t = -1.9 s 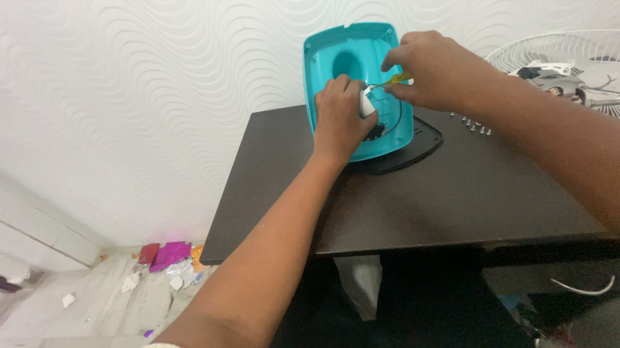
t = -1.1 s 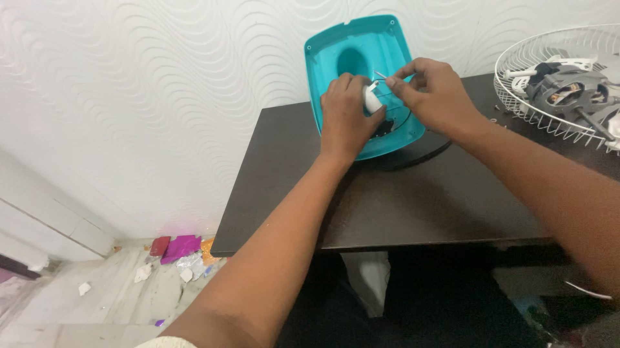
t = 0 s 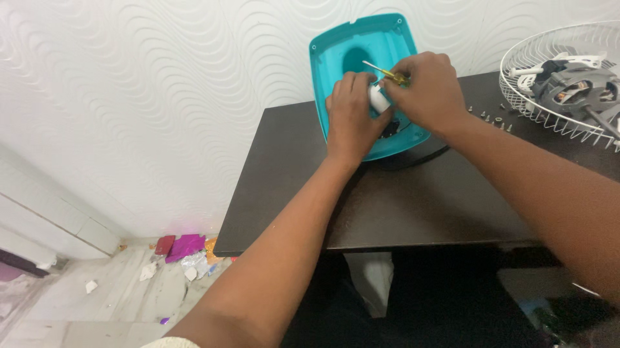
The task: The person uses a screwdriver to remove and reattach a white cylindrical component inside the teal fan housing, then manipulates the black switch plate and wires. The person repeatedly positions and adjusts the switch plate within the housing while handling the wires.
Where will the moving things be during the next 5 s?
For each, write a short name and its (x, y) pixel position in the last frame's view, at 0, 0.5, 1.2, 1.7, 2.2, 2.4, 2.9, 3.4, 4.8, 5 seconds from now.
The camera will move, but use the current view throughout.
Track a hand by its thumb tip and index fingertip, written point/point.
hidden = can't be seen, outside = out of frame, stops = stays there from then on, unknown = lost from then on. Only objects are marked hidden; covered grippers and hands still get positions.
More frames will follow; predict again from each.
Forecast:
yellow-handled screwdriver: (389, 74) (389, 78) (425, 88) (514, 64) (476, 83) (470, 92) (471, 85) (461, 76) (402, 147) (402, 149)
white cylindrical capacitor: (378, 98) (381, 101) (413, 113) (413, 78) (480, 143) (479, 146) (480, 143) (353, 31) (392, 88) (393, 88)
teal fan housing: (368, 86) (368, 86) (368, 86) (368, 86) (368, 86) (368, 86) (368, 86) (392, 92) stops
left hand: (392, 110)/(376, 80) (394, 112)/(382, 86) (417, 123)/(420, 92) (429, 81)/(412, 66) (486, 152)/(483, 127) (486, 160)/(480, 132) (487, 151)/(483, 123) (344, 36)/(344, 3) (382, 100)/(395, 81) (384, 101)/(396, 83)
right hand: (382, 80)/(392, 76) (385, 86)/(391, 80) (425, 104)/(433, 91) (499, 73)/(501, 71) (478, 94)/(482, 77) (482, 99)/(478, 88) (486, 101)/(471, 91) (445, 82)/(444, 73) (402, 153)/(403, 130) (403, 154)/(405, 128)

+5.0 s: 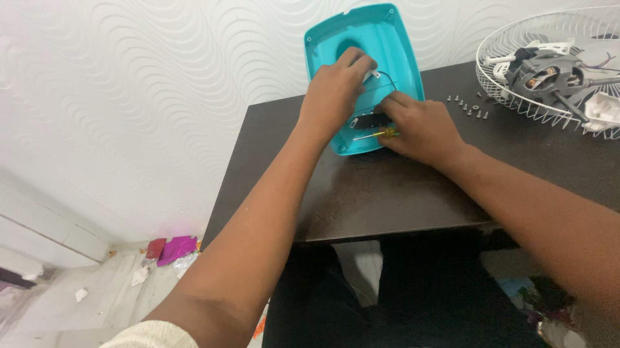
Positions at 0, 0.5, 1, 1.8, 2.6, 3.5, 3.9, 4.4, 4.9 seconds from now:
yellow-handled screwdriver: (381, 134) (381, 134) (411, 104) (477, 98) (381, 104) (392, 59) (418, 40) (378, 55) (376, 86)
white cylindrical capacitor: (369, 74) (362, 65) (371, 114) (371, 114) (367, 114) (372, 79) (383, 43) (350, 62) (335, 52)
black switch plate: (371, 121) (369, 132) (362, 133) stops
left hand: (360, 87)/(371, 68) (352, 96)/(366, 66) (345, 115)/(343, 90) (260, 90)/(278, 86) (311, 84)/(319, 83) (311, 84)/(319, 84) (313, 81)/(318, 81) (339, 86)/(320, 75) (339, 62)/(316, 34)
right hand: (382, 139)/(382, 113) (380, 136)/(369, 119) (387, 107)/(385, 108) (466, 63)/(449, 61) (377, 116)/(374, 105) (377, 84)/(372, 74) (394, 23)/(382, 38) (352, 63)/(351, 72) (346, 71)/(348, 90)

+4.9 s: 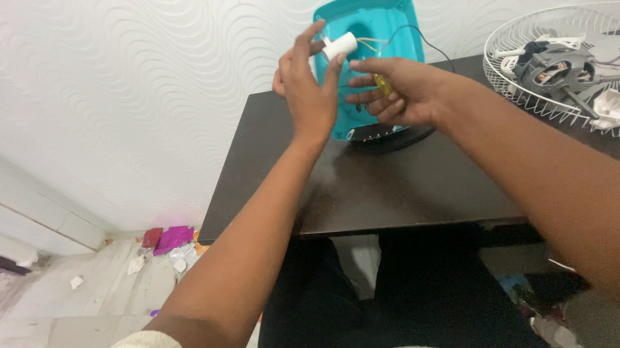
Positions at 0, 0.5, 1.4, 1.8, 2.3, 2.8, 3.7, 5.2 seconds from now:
yellow-handled screwdriver: (382, 83) (452, 18) (428, 64) (430, 66) (433, 65) (431, 65) hidden (466, 44)
white cylindrical capacitor: (340, 46) (337, 16) (365, 58) (362, 69) (363, 73) stops
teal fan housing: (370, 66) (370, 66) (360, 76) (362, 79) (364, 78) (364, 78) (358, 72) (358, 72)
left hand: (344, 57)/(320, 27) outside (380, 77)/(360, 30) (373, 85)/(359, 50) stops
right hand: (351, 67)/(353, 87) (415, 30)/(425, 30) (410, 72)/(408, 52) (412, 72)/(410, 50) (414, 71)/(411, 50) (415, 71)/(412, 50) (505, 31)/(502, 29) (470, 69)/(459, 62)

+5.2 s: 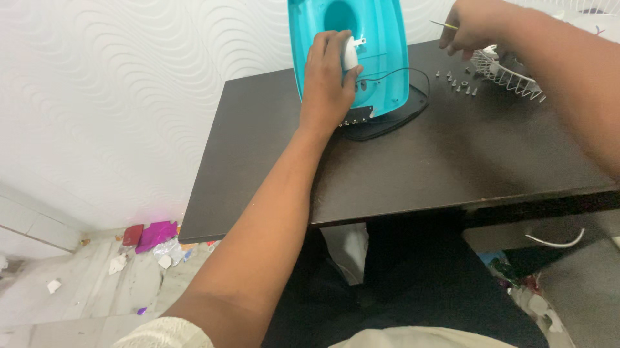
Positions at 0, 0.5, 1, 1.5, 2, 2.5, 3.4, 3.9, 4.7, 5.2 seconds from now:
yellow-handled screwdriver: (449, 26) (435, 57) (440, 7) (383, 33) (399, 26) (395, 29) (397, 27) (388, 26) (389, 27) (384, 18)
right hand: (454, 51)/(443, 45) (443, 74)/(438, 67) (403, 16)/(411, 17) (356, 53)/(360, 48) (369, 43)/(372, 37) (366, 47)/(372, 43) (367, 48)/(377, 27) (365, 45)/(367, 42) (367, 41)/(370, 41) (366, 41)/(375, 32)

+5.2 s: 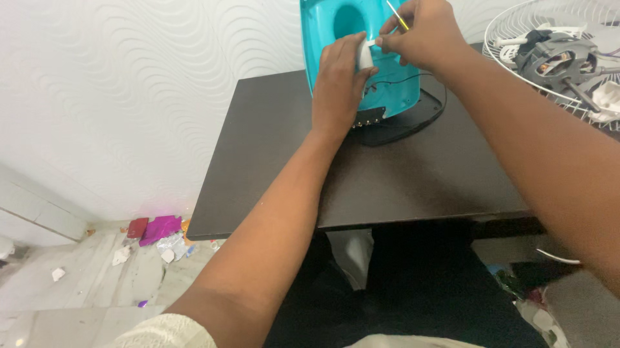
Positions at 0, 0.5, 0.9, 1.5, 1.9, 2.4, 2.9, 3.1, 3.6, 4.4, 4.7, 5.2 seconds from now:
yellow-handled screwdriver: (401, 21) (394, 9) (403, 27) (404, 23) (403, 24) (403, 28) (399, 24) (402, 16) (398, 15) (395, 13) stops
right hand: (382, 44)/(391, 35) (398, 21)/(399, 18) (405, 33)/(412, 20) (402, 27)/(406, 16) (400, 27)/(405, 18) (400, 40)/(403, 16) (403, 34)/(408, 11) (392, 27)/(407, 12) (391, 26)/(406, 4) (392, 21)/(407, 8) (396, 29)/(406, 4) (392, 25)/(404, 9)

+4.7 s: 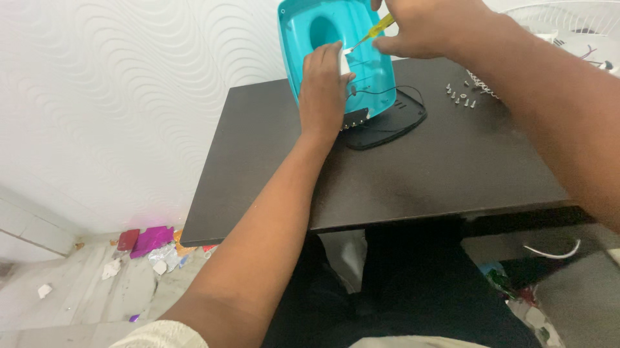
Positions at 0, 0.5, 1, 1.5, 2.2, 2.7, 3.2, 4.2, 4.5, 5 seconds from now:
yellow-handled screwdriver: (378, 28) (376, 27) (377, 26) (377, 26) (382, 30) (377, 29) (369, 35) (370, 35) (368, 42) (372, 37)
left hand: (351, 78)/(338, 43) (351, 78)/(338, 43) (350, 77)/(337, 42) (349, 77)/(337, 42) (316, 39)/(258, 34) (341, 67)/(309, 61) (337, 59)/(310, 66) stops
right hand: (381, 39)/(390, 16) (378, 36)/(388, 21) (379, 35)/(389, 20) (380, 36)/(387, 19) (381, 40)/(389, 20) (373, 37)/(387, 20) (369, 31)/(391, 20) (376, 46)/(371, 24) (368, 49)/(384, 39) (373, 50)/(376, 34)

